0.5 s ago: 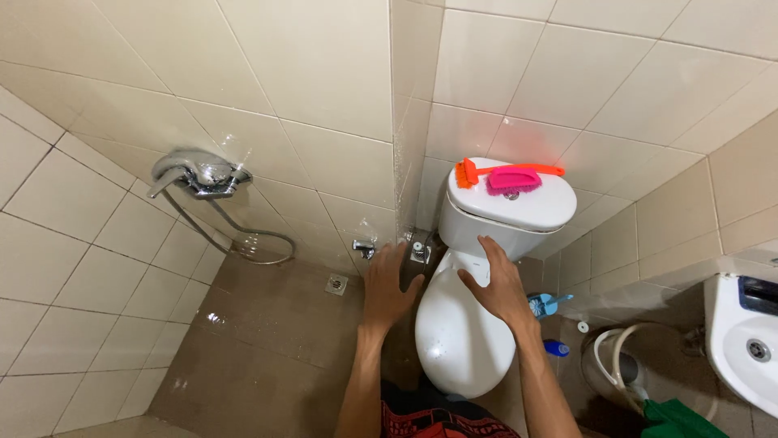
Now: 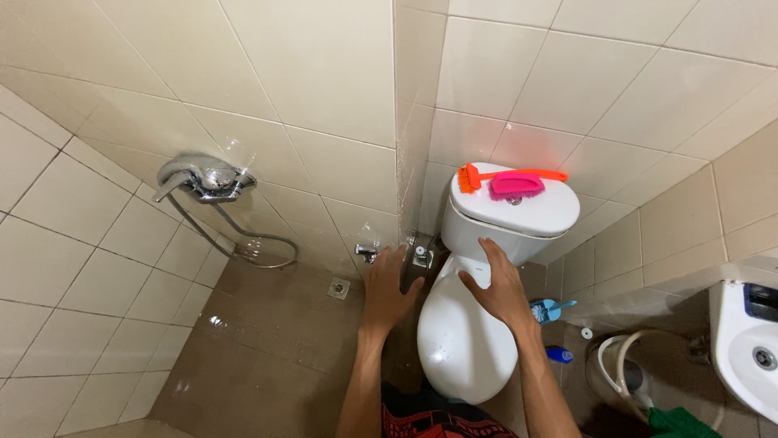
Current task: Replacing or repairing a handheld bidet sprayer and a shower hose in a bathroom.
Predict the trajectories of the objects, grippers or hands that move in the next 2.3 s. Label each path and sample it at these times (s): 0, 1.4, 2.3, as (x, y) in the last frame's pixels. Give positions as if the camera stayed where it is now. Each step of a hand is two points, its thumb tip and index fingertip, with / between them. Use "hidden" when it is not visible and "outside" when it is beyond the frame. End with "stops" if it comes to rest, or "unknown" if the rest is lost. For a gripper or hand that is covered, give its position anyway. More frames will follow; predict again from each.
left hand: (421, 280)/(401, 246) (455, 269)/(435, 236) (465, 214)/(456, 183)
right hand: (461, 276)/(481, 239) (497, 262)/(519, 228) (500, 210)/(529, 188)

